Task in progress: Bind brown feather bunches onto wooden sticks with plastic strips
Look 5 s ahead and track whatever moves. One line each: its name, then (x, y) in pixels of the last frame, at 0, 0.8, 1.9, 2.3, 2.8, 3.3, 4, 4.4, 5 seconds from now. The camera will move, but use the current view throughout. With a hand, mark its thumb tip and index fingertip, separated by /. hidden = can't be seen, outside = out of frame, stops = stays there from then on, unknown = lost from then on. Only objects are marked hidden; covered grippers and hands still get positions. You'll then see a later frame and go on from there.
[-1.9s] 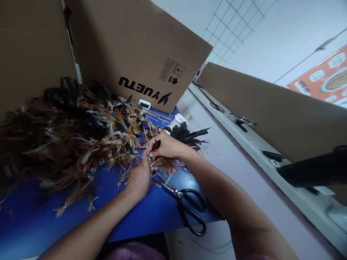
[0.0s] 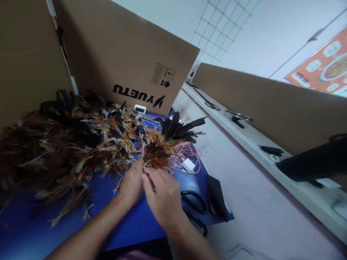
brown and black feather bunch on a stick: (160, 148) (162, 146) (157, 145) (156, 146) (154, 144) (151, 141) (143, 134) stops
tangle of red and white plastic strips: (182, 155) (182, 155) (182, 155) (182, 155) (182, 155) (182, 155) (182, 155) (175, 152) (184, 150)
left hand: (144, 171)/(147, 169) (145, 169)/(148, 166) (144, 166)/(144, 171) (147, 166)/(144, 173) (148, 164)/(145, 171) (148, 164)/(144, 168) (142, 158)/(137, 165) (140, 157)/(136, 166) (140, 157)/(134, 165)
right hand: (147, 175)/(143, 174) (141, 158)/(145, 158) (151, 171)/(148, 171) (151, 167)/(149, 170) (148, 174)/(145, 172) (145, 178)/(143, 170) (183, 166)/(178, 166) (179, 157)/(178, 159) (205, 139)/(203, 141)

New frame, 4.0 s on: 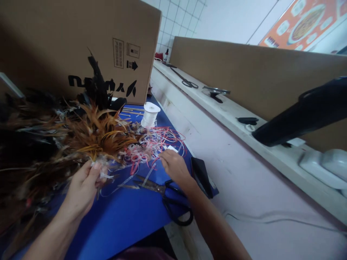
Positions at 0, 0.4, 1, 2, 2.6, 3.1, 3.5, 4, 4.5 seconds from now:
brown and black feather bunch on a stick: (101, 133) (102, 131) (101, 133) (95, 133) (95, 133) (94, 133) (95, 133) (93, 132) (92, 131)
tangle of red and white plastic strips: (149, 148) (148, 145) (143, 144) (148, 153) (149, 154) (151, 156) (152, 155) (148, 152) (146, 153)
left hand: (104, 162)/(102, 171) (102, 161)/(101, 172) (101, 162)/(99, 172) (99, 162)/(98, 173) (98, 161)/(98, 174) stops
right hand: (161, 157)/(157, 158) (158, 147)/(157, 150) (173, 124)/(173, 127) (161, 136)/(157, 138) (158, 132)/(156, 133) (159, 128)/(157, 127) (157, 121)/(157, 122) (162, 105)/(164, 106) (161, 137)/(162, 138)

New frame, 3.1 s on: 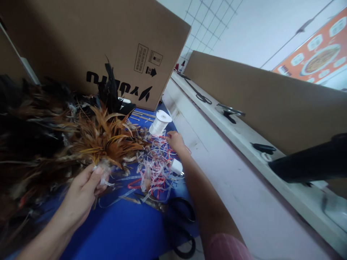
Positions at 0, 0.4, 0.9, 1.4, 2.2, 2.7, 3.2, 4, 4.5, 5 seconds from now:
right hand: (167, 138)/(166, 136) (166, 130)/(166, 131) (180, 117)/(182, 119) (174, 151)/(175, 152) (163, 145)/(158, 144) (167, 138)/(166, 138) (175, 135)/(175, 132) (164, 155)/(154, 155) (157, 149)/(154, 150) (139, 162)/(142, 163)

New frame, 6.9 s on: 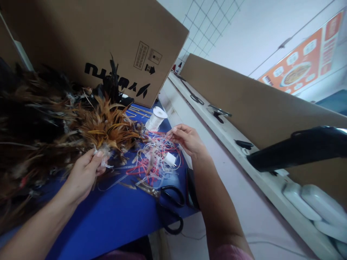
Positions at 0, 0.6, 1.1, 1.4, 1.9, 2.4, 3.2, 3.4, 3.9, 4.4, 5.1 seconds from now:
long white plastic strip: (168, 134) (197, 113) (183, 119) (186, 121) (206, 97) (204, 95) (214, 101) (214, 101) (198, 176) (152, 217) hidden
right hand: (172, 130)/(173, 132) (203, 102)/(205, 108) (189, 107)/(192, 110) (187, 111)/(191, 114) (210, 97)/(212, 105) (212, 102)/(215, 109) (216, 112)/(220, 114) (224, 112)/(228, 113) (239, 189)/(236, 187) (155, 169)/(149, 169) (181, 113)/(181, 115)

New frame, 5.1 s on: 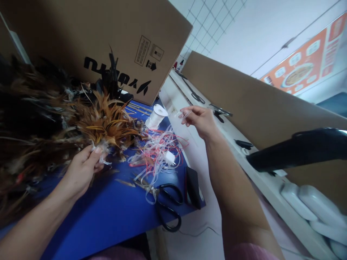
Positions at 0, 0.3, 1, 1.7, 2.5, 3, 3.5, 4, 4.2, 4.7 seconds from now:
translucent plastic strip: (182, 116) (195, 106) (206, 88) (155, 158) (183, 124) hidden hidden hidden hidden hidden
short white plastic strip: hidden hidden hidden hidden hidden hidden (149, 170) (180, 147) (172, 156) (180, 157)
right hand: (182, 111)/(182, 113) (196, 93)/(193, 98) (239, 67)/(225, 72) (153, 158)/(157, 159) (191, 112)/(191, 115) (174, 138)/(173, 130) (148, 170)/(148, 173) (178, 144)/(179, 143) (170, 155)/(171, 150) (183, 157)/(184, 150)

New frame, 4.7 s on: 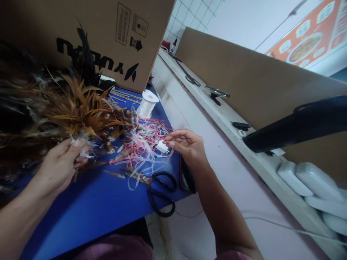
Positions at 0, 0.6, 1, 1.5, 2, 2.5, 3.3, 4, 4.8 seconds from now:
brown and black feather bunch on a stick: (83, 108) (83, 107) (83, 107) (83, 107) (84, 107) (85, 107) (83, 108) (83, 110) (89, 114)
short white plastic strip: (167, 143) (176, 131) (217, 92) hidden hidden hidden hidden hidden hidden
thin white plastic strip: hidden hidden hidden hidden hidden (155, 161) (189, 119) (149, 153) (92, 150)
right hand: (170, 143)/(171, 136) (181, 130)/(168, 129) (231, 88)/(229, 84) (159, 170)/(156, 177) (159, 166)/(157, 169) (157, 165)/(155, 171) (198, 111)/(201, 112) (147, 144)/(148, 145) (100, 162)/(98, 167)

